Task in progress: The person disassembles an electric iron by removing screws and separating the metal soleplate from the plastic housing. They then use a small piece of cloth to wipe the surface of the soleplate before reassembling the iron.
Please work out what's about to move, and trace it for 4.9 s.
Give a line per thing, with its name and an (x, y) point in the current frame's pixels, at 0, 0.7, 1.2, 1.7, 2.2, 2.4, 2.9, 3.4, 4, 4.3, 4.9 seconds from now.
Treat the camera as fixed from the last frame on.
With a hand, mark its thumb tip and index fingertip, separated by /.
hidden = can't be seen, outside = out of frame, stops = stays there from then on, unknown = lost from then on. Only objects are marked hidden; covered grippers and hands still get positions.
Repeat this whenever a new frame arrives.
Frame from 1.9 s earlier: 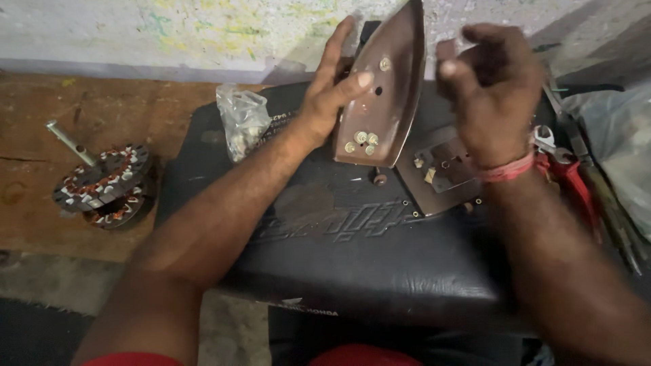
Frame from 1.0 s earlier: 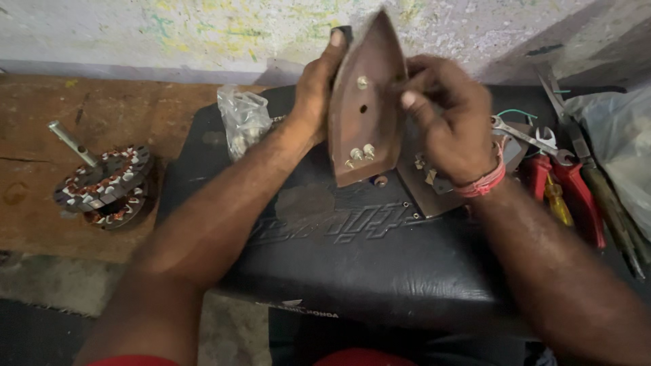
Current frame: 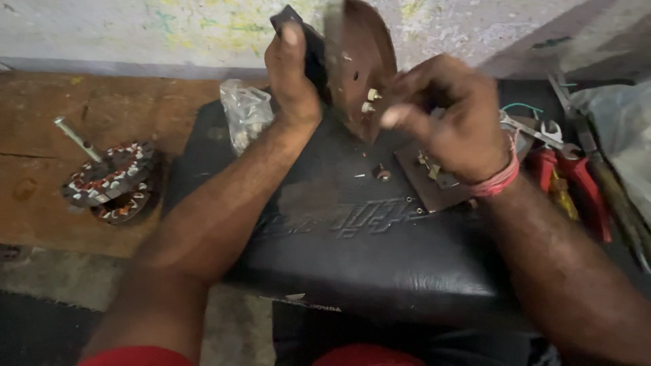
rusty iron housing with black handle: (351, 69) (378, 84) (380, 96) (393, 96) stops
small brown piece of abrasive cloth: (389, 91) hidden hidden hidden hidden hidden hidden hidden hidden (363, 139) hidden
left hand: (289, 39)/(314, 58) (334, 42)/(344, 50) (367, 95)/(359, 60) (383, 98)/(368, 62) (382, 100)/(368, 65) stops
right hand: (370, 115)/(392, 97) (372, 135)/(367, 124) (421, 117)/(408, 91) (422, 101)/(410, 91) (417, 130)/(401, 116) (417, 127)/(409, 117) (401, 136)/(390, 126) (410, 124)/(401, 112) (400, 139)/(384, 126) (386, 151)/(371, 137) (423, 114)/(409, 106)

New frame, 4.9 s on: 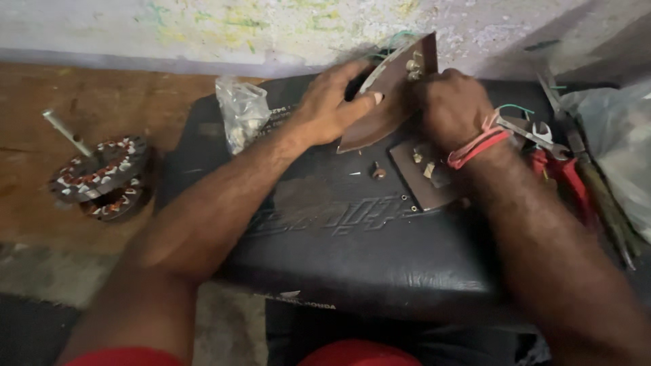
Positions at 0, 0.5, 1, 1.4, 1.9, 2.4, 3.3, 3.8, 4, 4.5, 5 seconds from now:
right hand: (416, 114)/(403, 107) (390, 150)/(375, 130) (381, 147)/(367, 142) (377, 146)/(367, 142) (391, 147)/(385, 140) (412, 129)/(407, 122) (416, 123)/(411, 113) (399, 132)/(395, 124) (382, 149)/(370, 139) (403, 134)/(396, 125) (413, 118)/(414, 114)

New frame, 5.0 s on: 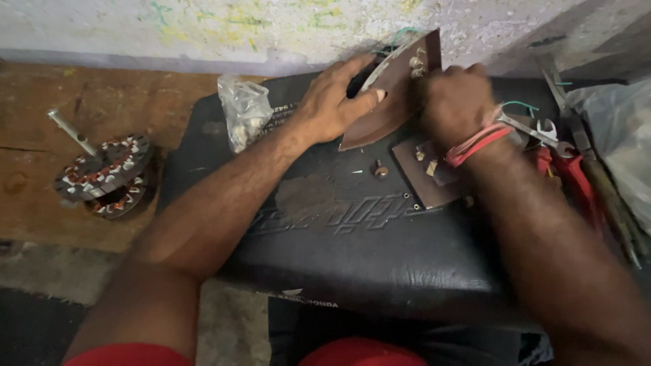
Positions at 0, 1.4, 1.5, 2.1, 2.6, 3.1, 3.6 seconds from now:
small brown piece of abrasive cloth: hidden (355, 134) (355, 133) (355, 133) (355, 132) (396, 99) (457, 49)
left hand: (373, 100)/(363, 58) (378, 95)/(368, 53) (377, 95)/(369, 53) (381, 92)/(371, 50) (378, 96)/(368, 53) (369, 75)/(364, 53) (350, 87)/(342, 72)
right hand: (417, 113)/(417, 108) (377, 141)/(364, 136) (401, 138)/(400, 122) (404, 131)/(401, 120) (387, 146)/(373, 133) (405, 111)/(394, 106) (471, 53)/(468, 51)

